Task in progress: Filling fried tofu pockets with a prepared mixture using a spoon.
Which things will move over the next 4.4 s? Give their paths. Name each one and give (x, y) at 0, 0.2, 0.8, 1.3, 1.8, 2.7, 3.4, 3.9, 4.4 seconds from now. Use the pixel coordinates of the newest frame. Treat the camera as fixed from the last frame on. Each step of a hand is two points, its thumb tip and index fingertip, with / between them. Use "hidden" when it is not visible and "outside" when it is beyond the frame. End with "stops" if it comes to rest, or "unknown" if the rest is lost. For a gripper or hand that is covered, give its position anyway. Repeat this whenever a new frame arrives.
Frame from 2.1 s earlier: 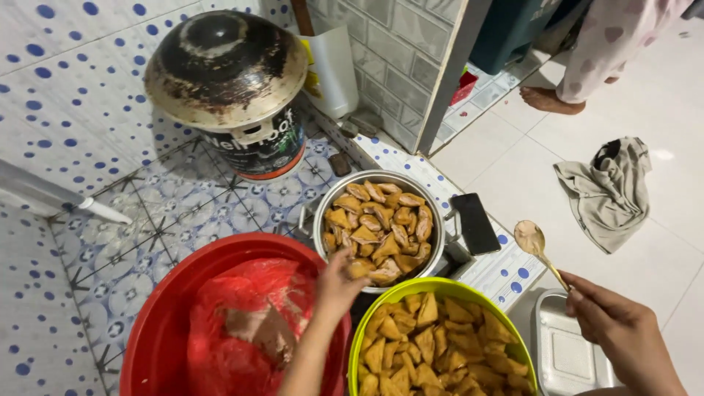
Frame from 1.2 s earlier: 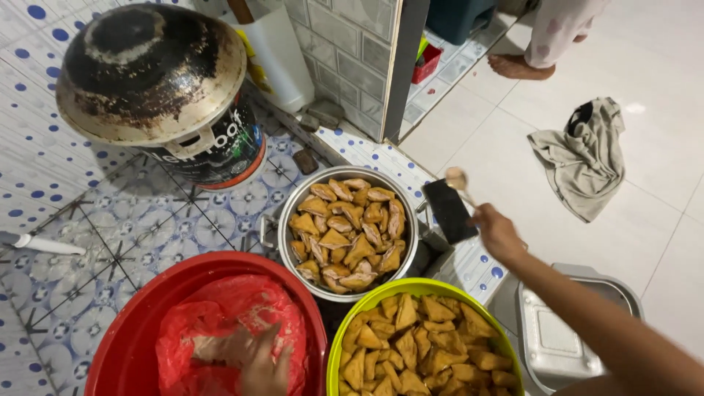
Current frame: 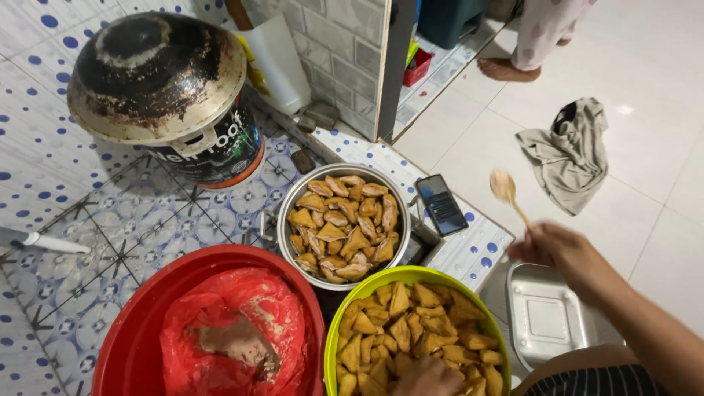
gold metal spoon: (513, 201) (536, 261) (456, 344) (422, 363) (383, 391) (268, 394) (242, 364) (252, 350) (260, 340)
left hand: (449, 389)/(454, 381) outside/(462, 386) outside/(403, 395) outside outside outside outside outside outside
right hand: (536, 228)/(517, 236) (564, 290)/(544, 308) outside/(442, 391) outside outside outside (264, 388)/(261, 370) (262, 356)/(254, 335) (279, 344)/(272, 331)

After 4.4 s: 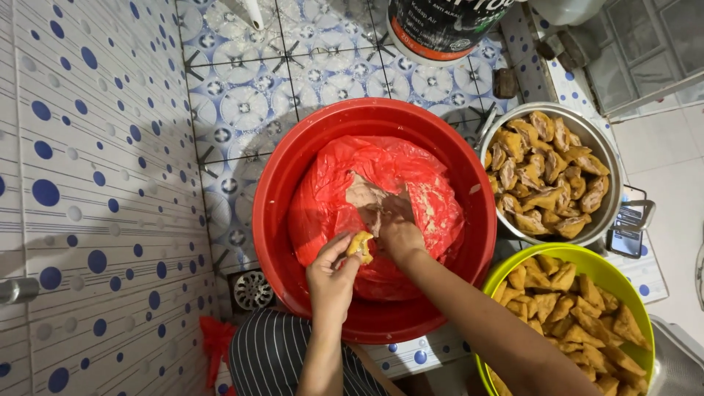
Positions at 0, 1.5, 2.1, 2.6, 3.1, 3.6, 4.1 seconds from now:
gold metal spoon: (380, 218) (403, 261) (411, 268) (451, 276) (432, 278) (440, 271) hidden
fried tofu pocket: (360, 246) (382, 254) (386, 257) (371, 241) (403, 253) (349, 231) (348, 227)
left hand: (359, 255)/(350, 234) (377, 265)/(380, 247) (370, 268)/(379, 251) (362, 257)/(367, 243) (391, 271)/(389, 241) (346, 248)/(342, 227) (344, 245)/(339, 222)
right hand: (396, 233)/(394, 218) (430, 297)/(418, 270) (450, 309)/(430, 273) (482, 315)/(464, 280) (460, 304)/(446, 288) (467, 294)/(447, 278) (402, 222)/(403, 212)

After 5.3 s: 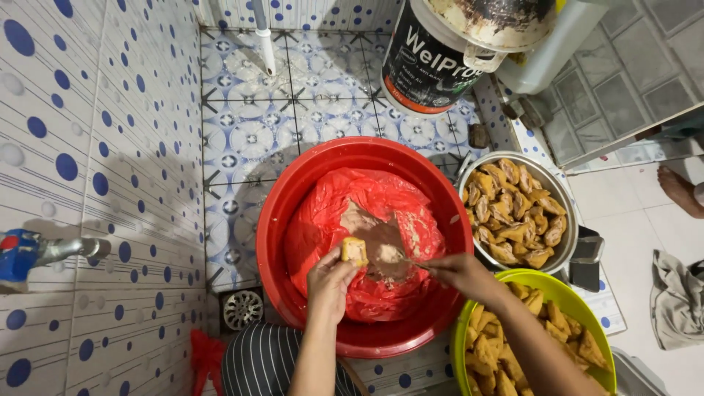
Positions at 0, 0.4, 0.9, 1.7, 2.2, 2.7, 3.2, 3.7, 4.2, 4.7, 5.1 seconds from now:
gold metal spoon: (405, 260) (405, 276) (408, 286) (421, 296) (434, 300) (463, 281) (674, 327) outside (695, 369) (697, 374) outside
fried tofu pocket: (353, 252) (372, 262) (380, 270) (395, 271) (391, 270) (407, 308) (365, 282) (444, 247) (466, 232) (487, 217) (504, 205)
left hand: (356, 264)/(346, 245) (367, 274)/(369, 259) (364, 279)/(372, 265) (392, 291)/(391, 256) (388, 288)/(389, 263) (396, 318)/(407, 297) (352, 277)/(365, 281) (415, 229)/(444, 249) (486, 205)/(484, 184) (491, 195)/(475, 201) (572, 281)/(565, 287)
right hand: (434, 277)/(424, 269) (426, 301)/(417, 286) (446, 324)/(429, 290) (451, 321)/(438, 310) (467, 322)/(451, 316) (496, 317)/(481, 290) outside/(693, 357) outside outside outside outside

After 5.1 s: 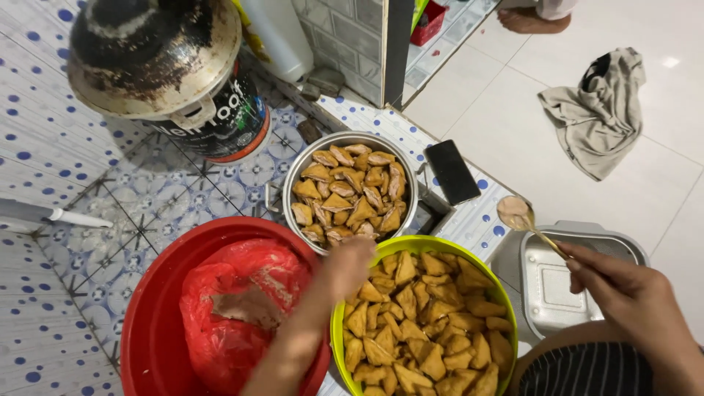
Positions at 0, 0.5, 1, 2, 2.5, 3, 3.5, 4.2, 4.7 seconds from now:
gold metal spoon: (532, 229) (534, 230) (456, 257) (258, 349) (215, 343) hidden hidden hidden (244, 315)
fried tofu pocket: hidden hidden (348, 335) (274, 377) (241, 362) (228, 344) (218, 344) (213, 345) (208, 342)
left hand: (367, 253)/(373, 258) (422, 310)/(439, 292) (352, 352)/(347, 320) (269, 382)/(273, 360) (235, 360)/(238, 345) (222, 349)/(220, 338) (212, 350)/(213, 339) (206, 351)/(207, 339) (199, 350)/(206, 339)
right hand: (583, 276)/(567, 252) (569, 269)/(556, 248) (480, 299)/(475, 284) (291, 380)/(279, 367) (249, 364)/(243, 353) (277, 317)/(280, 313) (269, 303)/(269, 295) (270, 324)/(245, 304) (267, 317)/(267, 309)

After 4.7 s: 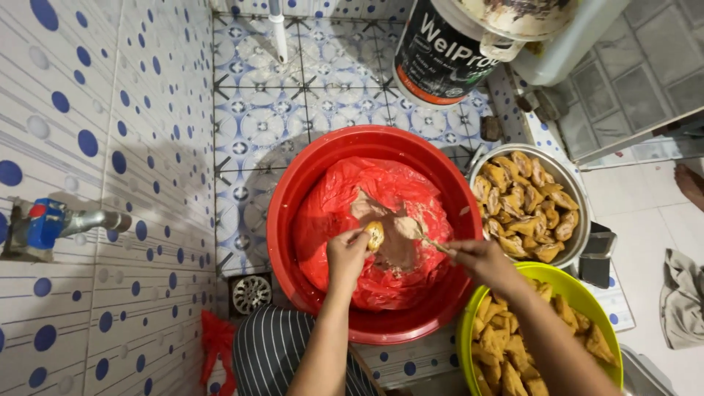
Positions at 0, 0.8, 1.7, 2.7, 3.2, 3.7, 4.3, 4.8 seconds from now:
gold metal spoon: (424, 239) (400, 257) (423, 256) (415, 266) (428, 243) hidden hidden (420, 249)
fried tofu pocket: (374, 234) (384, 244) (366, 232) (379, 242) (391, 243) (378, 237) (373, 233) (372, 234)
left hand: (368, 235)/(367, 229) (371, 242)/(378, 244) (354, 232)/(360, 229) (368, 238)/(366, 234) (381, 242)/(384, 234) (377, 234)/(371, 229) (372, 232)/(366, 227) (367, 232)/(367, 230)
right hand: (451, 256)/(446, 249) (422, 290)/(411, 271) (443, 296)/(436, 276) (439, 287)/(431, 278) (454, 273)/(444, 256) (412, 253)/(409, 241) (406, 254)/(408, 255) (445, 271)/(436, 260)

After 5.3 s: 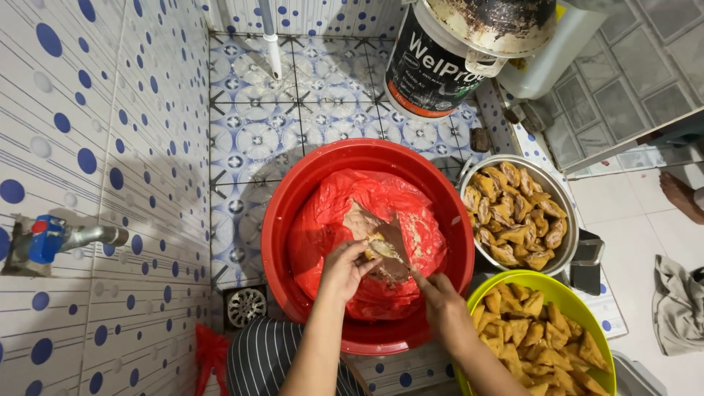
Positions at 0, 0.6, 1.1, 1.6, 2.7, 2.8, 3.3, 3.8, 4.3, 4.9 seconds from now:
gold metal spoon: (396, 257) (419, 263) (413, 252) (588, 271) outside outside outside outside (576, 372) (485, 358)
fried tofu pocket: (375, 246) (364, 235) (382, 254) (357, 252) hidden hidden hidden hidden hidden hidden
fried tofu pocket: hidden hidden hidden hidden hidden hidden hidden hidden outside (467, 384)
left hand: (361, 245)/(365, 244) (351, 238)/(353, 236) (374, 251)/(378, 246) (349, 245)/(359, 245) (529, 247)/(559, 227) (529, 247)/(559, 230) (550, 308)/(563, 300) outside/(537, 388) outside/(512, 388) outside/(460, 373)
right hand: (430, 292)/(416, 270) (439, 297)/(432, 279) (444, 284)/(430, 263) (611, 316)/(602, 305) outside outside outside outside outside outside

